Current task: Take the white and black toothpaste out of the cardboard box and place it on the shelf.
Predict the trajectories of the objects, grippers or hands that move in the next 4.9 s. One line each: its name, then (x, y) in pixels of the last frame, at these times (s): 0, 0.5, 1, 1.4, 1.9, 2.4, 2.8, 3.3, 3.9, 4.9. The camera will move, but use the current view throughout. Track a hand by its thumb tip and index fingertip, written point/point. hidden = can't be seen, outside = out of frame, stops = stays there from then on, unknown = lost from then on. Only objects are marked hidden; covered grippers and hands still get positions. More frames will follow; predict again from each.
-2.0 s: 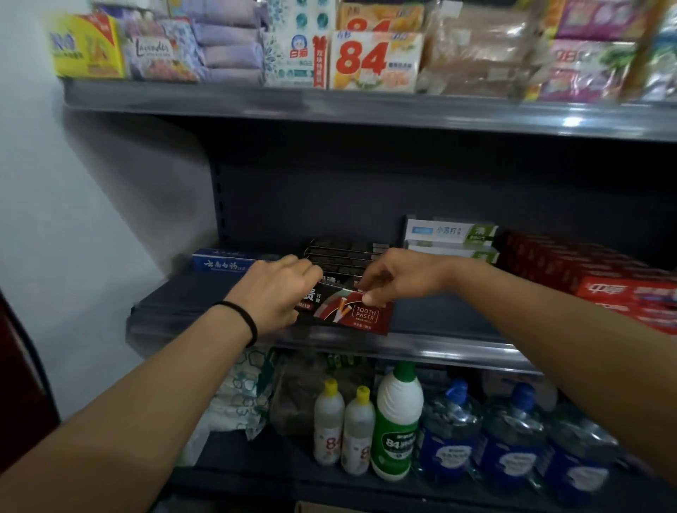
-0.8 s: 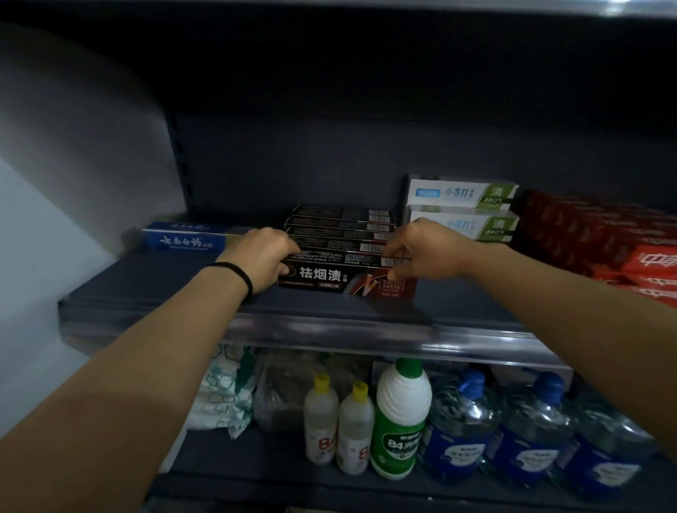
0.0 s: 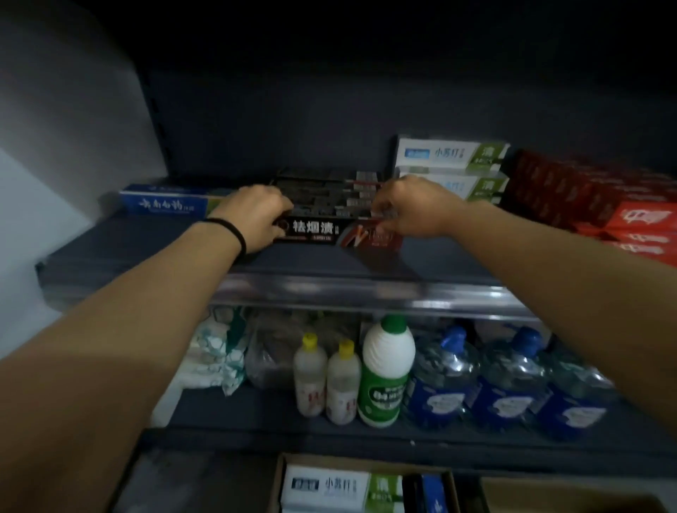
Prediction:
black and red toothpaste box: (336, 228) (355, 246) stops
white and green toothpaste box: (341, 489) (341, 489) (341, 489) (341, 489) (341, 489) outside (365, 498) (386, 486) (466, 462) (526, 231)
white and green toothpaste box: hidden outside outside outside outside outside outside outside outside (399, 254)
left hand: (283, 230)/(289, 206) (323, 397)/(333, 362) outside outside outside outside outside outside outside (414, 272)/(451, 218)
right hand: (380, 228)/(378, 211) (392, 390)/(380, 352) outside/(394, 494) outside/(382, 501) outside/(375, 494) outside/(383, 503) outside/(415, 495) outside/(434, 482) outside/(548, 466) (599, 261)/(609, 215)

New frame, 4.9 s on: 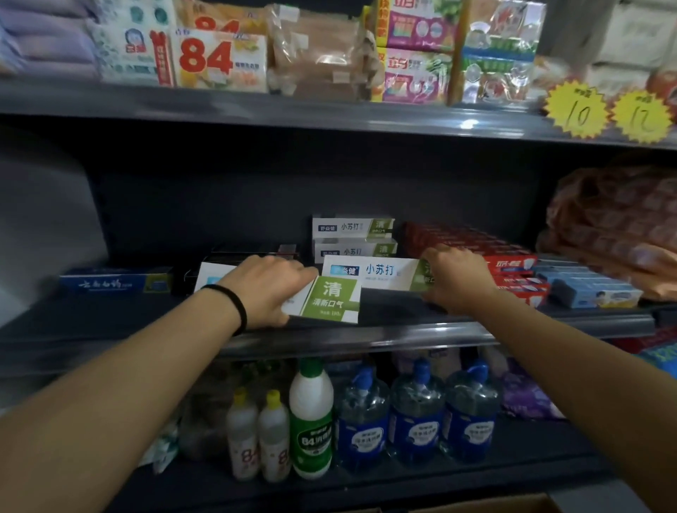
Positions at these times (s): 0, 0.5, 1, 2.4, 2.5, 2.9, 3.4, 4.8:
white and green toothpaste box: (376, 273) (362, 259) (355, 269) (376, 248) (376, 248) hidden hidden hidden
white and green toothpaste box: (280, 293) (288, 252) (288, 247) (304, 240) (310, 243) (333, 253) (371, 257) (361, 261)
left hand: (297, 305)/(319, 268) (298, 259)/(316, 235) (298, 255)/(313, 230) (314, 248)/(333, 217) (322, 251)/(339, 220) (343, 263)/(362, 231) (339, 260)/(344, 239) (335, 263)/(339, 252)
right hand: (420, 288)/(423, 259) (391, 275)/(391, 248) (387, 268)/(381, 250) (372, 248)/(354, 226) (372, 251)/(354, 234) (383, 261)/(376, 250) (416, 260)/(407, 242) (395, 258)/(386, 243)

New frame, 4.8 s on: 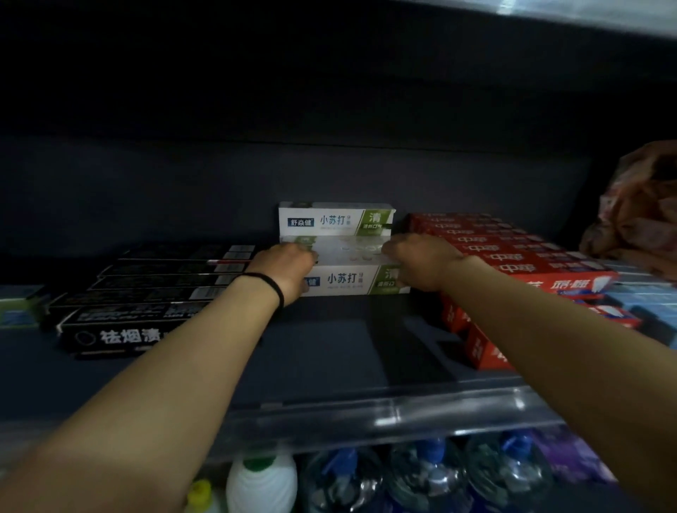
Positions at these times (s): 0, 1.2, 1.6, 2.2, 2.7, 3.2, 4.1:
white and green toothpaste box: (344, 277) (338, 294) stops
left hand: (302, 283)/(310, 264) outside outside outside outside outside outside
right hand: (394, 275)/(382, 250) outside outside outside outside outside outside

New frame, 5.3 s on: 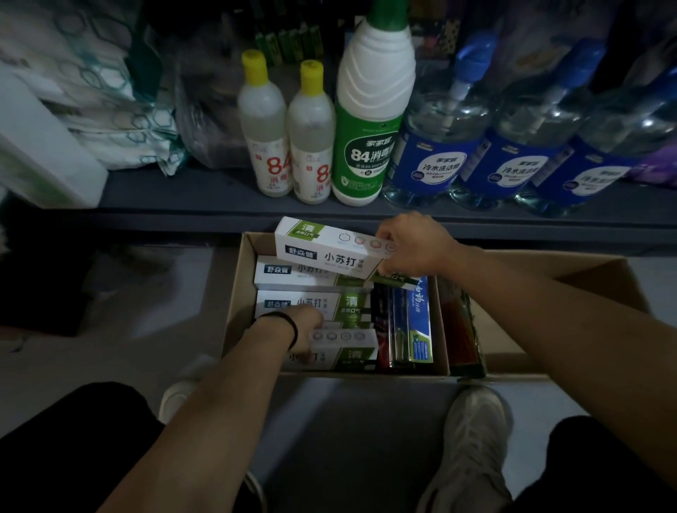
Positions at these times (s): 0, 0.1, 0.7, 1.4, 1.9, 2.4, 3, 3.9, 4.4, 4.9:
white and green toothpaste box: (341, 252) (345, 250) (415, 173) outside outside outside outside outside outside outside
white and green toothpaste box: (319, 347) (320, 345) (343, 302) hidden hidden outside outside hidden outside outside
left hand: (313, 361)/(316, 336) (310, 358)/(314, 332) (324, 308)/(333, 261) outside outside outside outside outside outside outside
right hand: (378, 268)/(377, 240) (380, 268)/(379, 239) (506, 204)/(506, 169) outside outside outside outside outside outside outside

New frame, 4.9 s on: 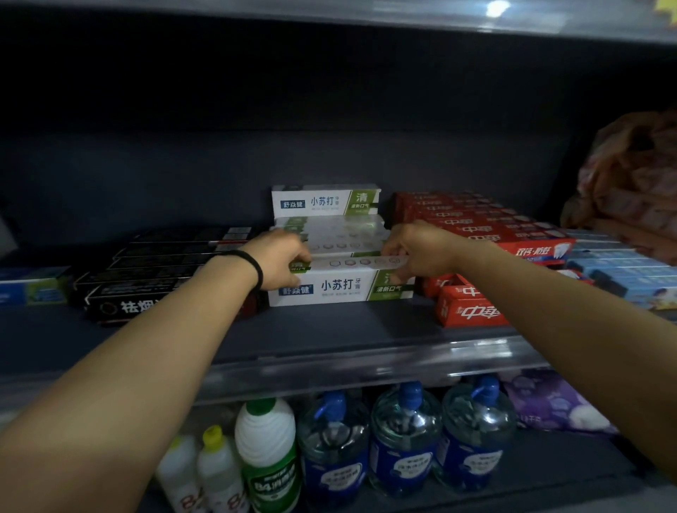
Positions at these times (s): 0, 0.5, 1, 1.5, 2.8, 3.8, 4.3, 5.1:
white and green toothpaste box: (341, 280) (339, 276) (332, 276) (337, 264) stops
left hand: (302, 280)/(311, 256) (291, 271)/(303, 249) (294, 293)/(304, 263) (232, 501)/(261, 406) outside outside outside outside
right hand: (391, 279)/(383, 259) (385, 273)/(372, 245) (374, 290)/(363, 248) (323, 472)/(313, 378) outside outside outside outside

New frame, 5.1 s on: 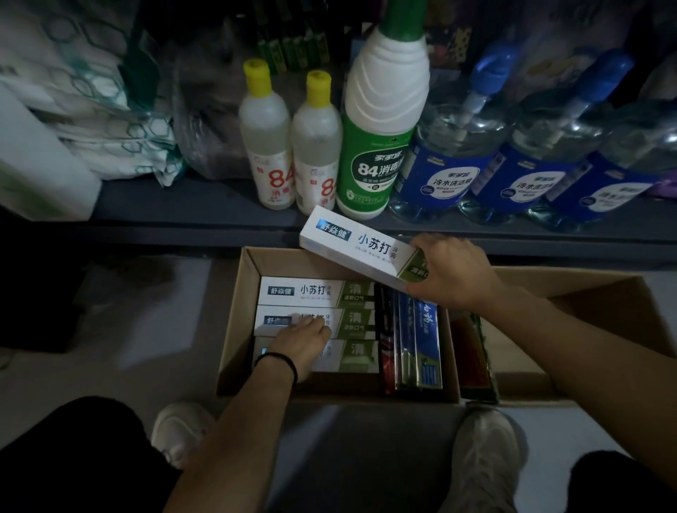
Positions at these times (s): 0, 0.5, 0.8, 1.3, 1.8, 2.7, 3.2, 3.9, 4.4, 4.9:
white and green toothpaste box: (365, 249) (363, 249) (368, 252) (407, 224) outside outside outside outside hidden hidden
white and green toothpaste box: (320, 355) (320, 355) (321, 356) (319, 344) (457, 186) hidden hidden hidden hidden hidden
left hand: (302, 351)/(325, 328) (304, 353)/(322, 334) (306, 367)/(327, 334) (315, 342)/(332, 296) (367, 231)/(415, 125) outside outside outside unknown
right hand: (399, 280)/(407, 243) (394, 282)/(405, 247) (400, 283)/(409, 244) (454, 269)/(463, 211) outside outside outside outside unknown

